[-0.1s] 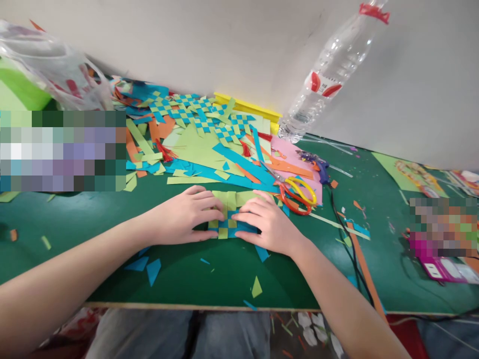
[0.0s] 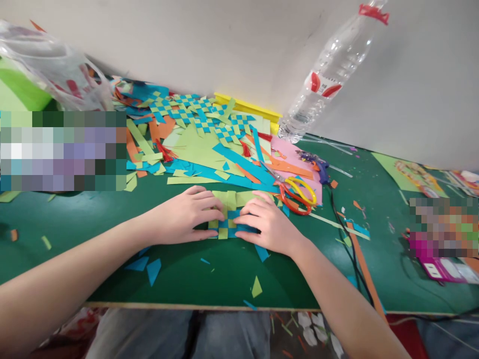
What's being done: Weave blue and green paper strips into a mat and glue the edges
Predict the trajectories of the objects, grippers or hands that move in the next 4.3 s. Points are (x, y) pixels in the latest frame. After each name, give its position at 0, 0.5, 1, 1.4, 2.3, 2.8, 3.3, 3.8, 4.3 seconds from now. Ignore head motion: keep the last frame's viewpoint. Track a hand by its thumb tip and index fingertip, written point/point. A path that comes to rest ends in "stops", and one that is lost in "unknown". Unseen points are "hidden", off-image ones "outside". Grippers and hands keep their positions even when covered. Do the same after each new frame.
purple hot glue gun: (319, 167) (319, 167) (319, 166) (318, 165) (321, 168) (320, 168) (322, 167) (340, 162) (304, 155)
left hand: (217, 230)/(224, 222) (217, 226)/(222, 223) (218, 228)/(229, 221) (218, 228)/(230, 219) (216, 213)/(226, 213) (212, 206)/(221, 207) (207, 199)/(213, 199) (207, 203)/(213, 204) (206, 203)/(213, 203)
right hand: (236, 234)/(234, 224) (282, 186)/(278, 188) (327, 179)/(329, 172) (325, 176)/(328, 174) (327, 184)/(330, 178) (326, 181)/(328, 177) (326, 179)/(328, 176) (341, 178)/(346, 170) (304, 173)/(312, 163)

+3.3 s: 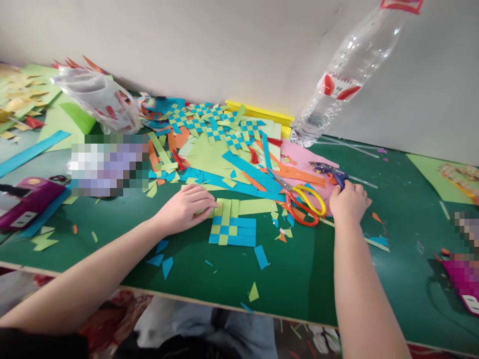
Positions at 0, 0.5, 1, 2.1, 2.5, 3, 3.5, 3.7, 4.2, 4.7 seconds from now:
purple hot glue gun: (334, 175) (354, 172) (307, 168) (272, 173) (270, 175) (266, 180) (266, 184) (264, 185) stops
left hand: (211, 208)/(217, 208) (211, 212)/(217, 212) (210, 211)/(217, 211) (213, 216)/(220, 207) (216, 215)/(220, 212) (217, 214)/(222, 213) (217, 212)/(223, 209) (222, 221)/(227, 201) (223, 227)/(229, 201) (222, 226)/(229, 203)
right hand: (338, 188)/(342, 183) (355, 188)/(362, 179) (308, 185)/(318, 173) (276, 188)/(288, 171) (275, 188)/(287, 169) (274, 192)/(284, 172) (275, 197)/(284, 176) (273, 197)/(282, 176) stops

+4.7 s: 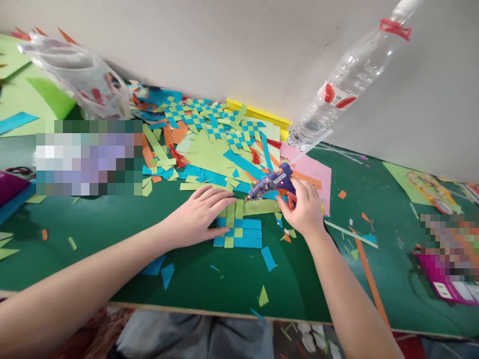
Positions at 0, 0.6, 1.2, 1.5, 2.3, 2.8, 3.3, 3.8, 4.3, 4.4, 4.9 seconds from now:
purple hot glue gun: (275, 182) (271, 182) (258, 190) (256, 191) (255, 192) (255, 191) (270, 183) (315, 167) (321, 179) stops
left hand: (230, 228)/(237, 203) (228, 223)/(239, 212) (228, 233)/(229, 232) (228, 237)/(230, 233) (228, 236)/(230, 235) (227, 235)/(229, 235) (227, 235)/(230, 234) (226, 228)/(242, 210) (227, 240)/(232, 235) stops
right hand: (279, 196)/(289, 176) (276, 198)/(286, 178) (270, 202)/(274, 181) (270, 203)/(271, 183) (271, 203)/(268, 185) (273, 202)/(269, 184) (278, 197)/(287, 178) (307, 183)/(328, 169) (321, 185)/(333, 180) (321, 184)/(331, 181) (295, 204)/(307, 204)

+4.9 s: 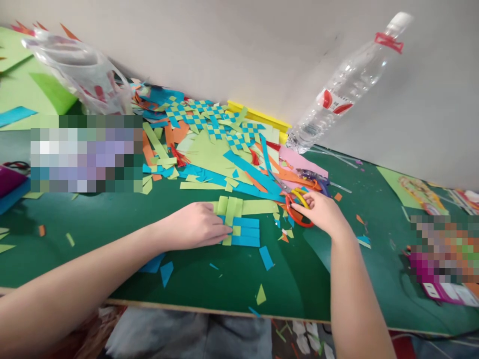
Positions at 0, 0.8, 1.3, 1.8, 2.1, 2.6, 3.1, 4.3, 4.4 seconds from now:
scissors with yellow and orange handles: (290, 197) (273, 193) (264, 210) (268, 211) (268, 210) (266, 212) (268, 209) (277, 198) (277, 198)
narrow blue paper strip: (266, 154) (265, 156) (264, 156) (266, 158) (235, 159) stops
right hand: (292, 205)/(303, 205) (277, 203)/(279, 192) (267, 201)/(275, 212) (272, 198)/(278, 208) (271, 197)/(278, 208) (270, 199)/(276, 209) (273, 197)/(279, 208) (284, 192)/(287, 196) (284, 192)/(289, 194)

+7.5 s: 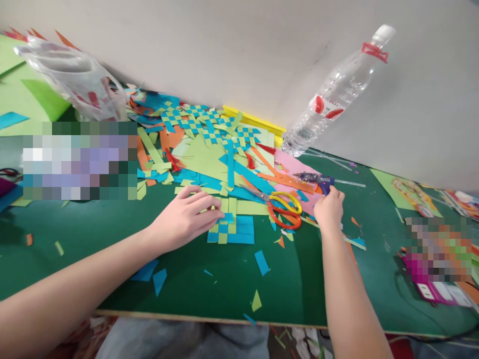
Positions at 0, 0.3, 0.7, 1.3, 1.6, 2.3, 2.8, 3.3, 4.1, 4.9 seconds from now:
purple hot glue gun: (318, 181) (305, 176) (270, 187) (258, 193) (259, 193) (260, 194) (263, 194) (298, 183) (317, 183) (316, 185)
left hand: (217, 214)/(220, 217) (216, 213)/(218, 216) (215, 212)/(219, 215) (216, 213)/(219, 215) (216, 213)/(219, 215) (215, 214)/(219, 216) (215, 215)/(220, 217) (217, 216)/(222, 217) (219, 228)/(224, 228) (222, 238)/(225, 238)
right hand: (323, 197)/(326, 187) (299, 191)/(313, 181) (276, 200)/(284, 182) (272, 206)/(273, 185) (274, 206)/(271, 186) (276, 206)/(272, 187) (276, 206)/(274, 187) (302, 196)/(314, 179) (311, 191)/(324, 190) (276, 210)/(278, 199)

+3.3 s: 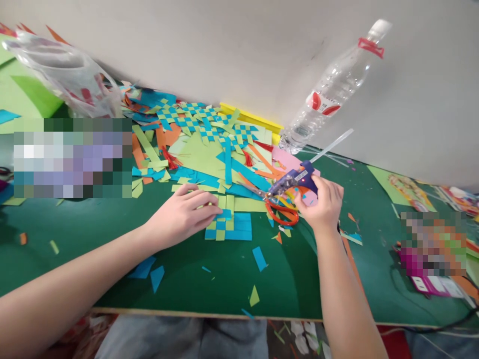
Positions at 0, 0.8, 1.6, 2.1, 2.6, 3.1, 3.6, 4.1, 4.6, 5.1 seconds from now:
purple hot glue gun: (295, 178) (314, 180) stops
scissors with yellow and orange handles: (271, 202) (271, 202) (270, 200) (278, 192) (272, 202) (277, 209) (279, 210) (273, 210) (272, 211) (277, 212)
left hand: (214, 213)/(220, 213) (217, 225)/(222, 225) (219, 235)/(223, 235) stops
right hand: (299, 192)/(311, 175) (308, 188)/(322, 186) (274, 207)/(276, 196) (281, 205)/(284, 191) (278, 207)/(276, 199) (279, 201)/(283, 204) (281, 201)/(284, 205) (277, 201)/(281, 205) (275, 203)/(280, 208) (280, 203)/(284, 207)

